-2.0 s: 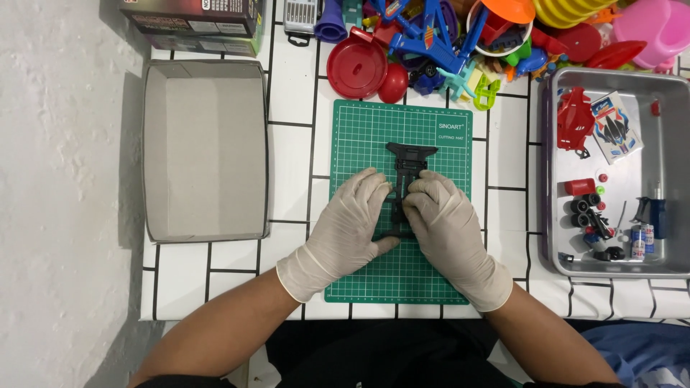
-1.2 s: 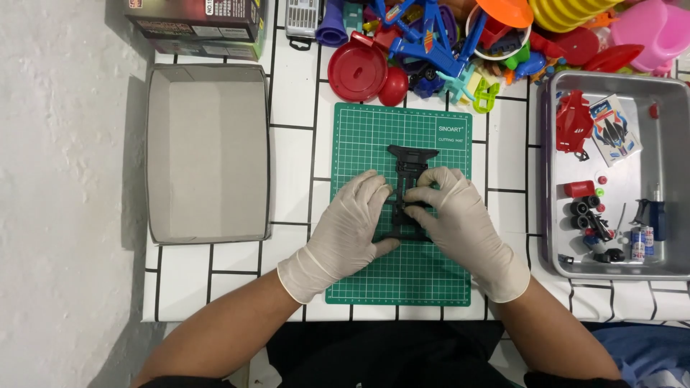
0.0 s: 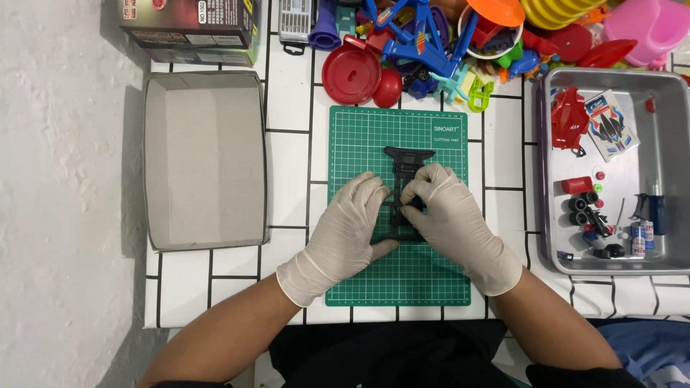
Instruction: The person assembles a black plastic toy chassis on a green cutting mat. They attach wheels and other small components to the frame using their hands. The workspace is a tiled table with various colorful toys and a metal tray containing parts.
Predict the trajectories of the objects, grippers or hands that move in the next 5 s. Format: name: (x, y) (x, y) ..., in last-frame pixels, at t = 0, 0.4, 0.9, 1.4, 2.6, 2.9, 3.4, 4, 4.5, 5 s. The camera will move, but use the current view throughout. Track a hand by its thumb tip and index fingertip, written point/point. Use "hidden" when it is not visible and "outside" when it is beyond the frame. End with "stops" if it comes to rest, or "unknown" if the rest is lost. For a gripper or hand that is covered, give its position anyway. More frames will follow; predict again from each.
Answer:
right hand: (409, 210)/(406, 205) (408, 209)/(406, 202) (416, 218)/(411, 209) (412, 223)/(405, 211) (409, 226)/(404, 207) (408, 228)/(402, 208) (415, 210)/(407, 199) (408, 210)/(412, 206) stops

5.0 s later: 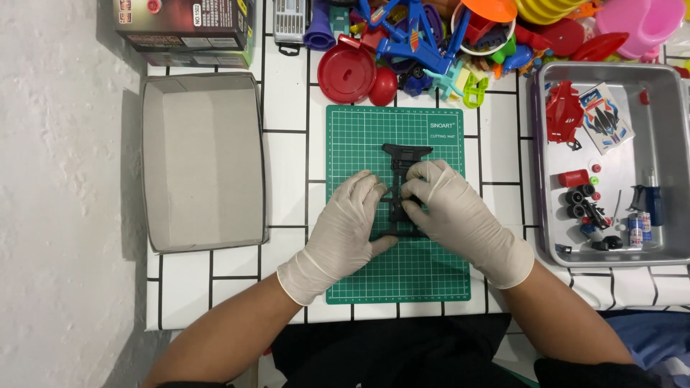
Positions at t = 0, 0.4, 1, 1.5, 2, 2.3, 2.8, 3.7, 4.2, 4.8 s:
left hand: (397, 243)/(384, 189) (397, 243)/(382, 189) (397, 244)/(382, 190) (397, 242)/(383, 189) (397, 242)/(383, 189) (397, 241)/(384, 189) (397, 244)/(386, 190) (410, 224)/(393, 170) (410, 217)/(395, 168) (406, 214)/(389, 166)
right hand: (407, 205)/(410, 202) (407, 207)/(410, 203) (407, 205)/(409, 201) (413, 205)/(407, 202) (421, 222)/(411, 205) (424, 243)/(431, 191) (418, 243)/(424, 198) (626, 225)/(619, 211) (631, 229)/(611, 212) (607, 207)/(595, 200)

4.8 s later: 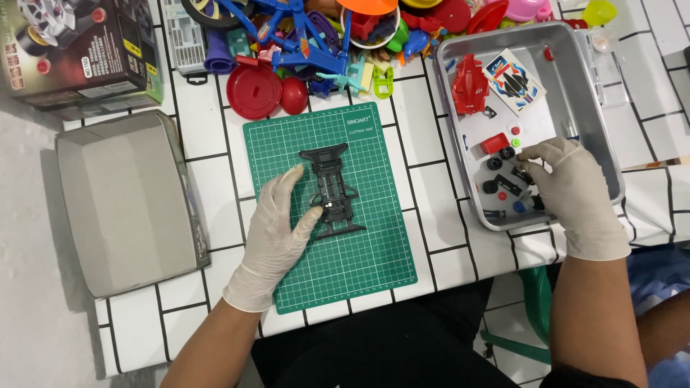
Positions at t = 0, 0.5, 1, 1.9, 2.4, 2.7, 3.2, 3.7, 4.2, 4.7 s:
bent metal contact strip: (521, 165) (529, 158) (535, 173) (368, 224) (342, 222) (345, 219) (345, 206) (345, 203) stops
left hand: (320, 212)/(300, 170) (319, 213)/(299, 170) (316, 214)/(296, 172) (360, 238)/(361, 229) (335, 226)/(335, 226) (338, 224)/(339, 218) (343, 237)/(321, 178) stops
right hand: (531, 165)/(520, 161) (542, 157)/(534, 154) (549, 172)/(538, 174) (378, 213)/(367, 209) (358, 220)/(343, 206) (355, 220)/(348, 213) (354, 209)/(347, 204) (354, 203)/(348, 197) (349, 202)/(343, 195) (347, 204)/(341, 199)

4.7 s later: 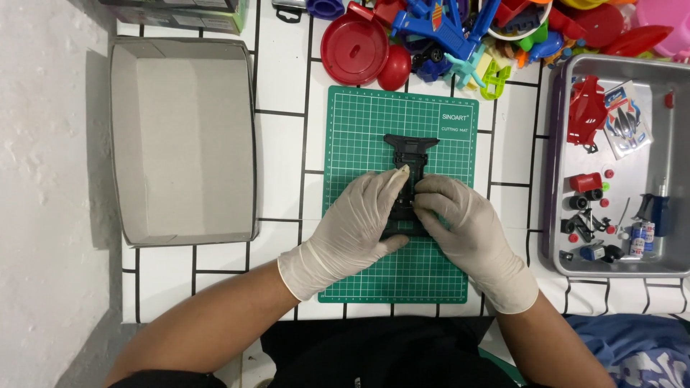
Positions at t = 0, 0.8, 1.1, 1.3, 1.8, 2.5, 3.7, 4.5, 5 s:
left hand: (405, 238)/(407, 168) (406, 241)/(409, 168) (406, 241)/(409, 169) (407, 240)/(409, 167) (410, 240)/(409, 169) (411, 239)/(409, 170) (407, 239)/(410, 168) (407, 239)/(417, 171) (410, 241)/(420, 174)
right hand: (419, 207)/(415, 201) (418, 207)/(417, 203) (418, 212)/(415, 205) (420, 217)/(414, 204) (417, 214)/(416, 207) (421, 212)/(420, 193) (422, 208)/(417, 185) (408, 234)/(420, 187) (411, 230)/(420, 188)

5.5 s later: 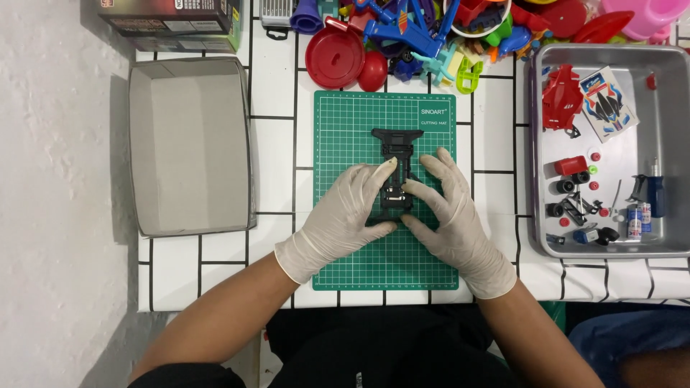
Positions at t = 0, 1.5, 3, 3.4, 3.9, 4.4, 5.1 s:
left hand: (395, 227)/(397, 161) (397, 228)/(394, 158) (345, 175)/(326, 209) (361, 182)/(358, 176) (364, 191)/(365, 144) (363, 187)/(367, 147) (356, 189)/(360, 148)
right hand: (402, 217)/(401, 186) (422, 199)/(436, 165) (451, 183)/(458, 214) (587, 203)/(585, 190) (602, 222)/(597, 207) (617, 213)/(606, 198) (604, 208)/(600, 211)

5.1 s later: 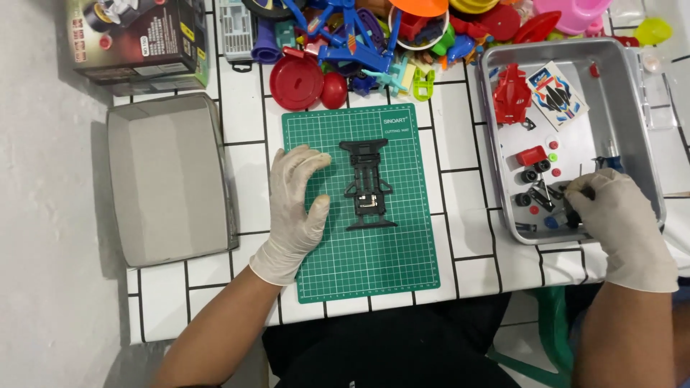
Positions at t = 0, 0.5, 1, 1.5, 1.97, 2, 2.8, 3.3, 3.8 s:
tiny dark chassis fitting: (565, 192) (560, 168) (384, 168) (359, 154) (372, 148) (374, 149) (378, 161) stops
left hand: (324, 200)/(327, 162) (333, 196)/(335, 168) (376, 179)/(371, 171) (348, 155)/(349, 158) (355, 154)/(351, 137) (358, 159)/(348, 135) (366, 177)/(348, 136) (367, 178)/(350, 139) (368, 180)/(352, 138)
right hand: (575, 194)/(573, 196) (572, 185)/(563, 180) (392, 169)/(393, 166) (365, 163)/(367, 152) (372, 151)/(375, 148) (375, 151)/(376, 147) (384, 166)/(383, 162) stops

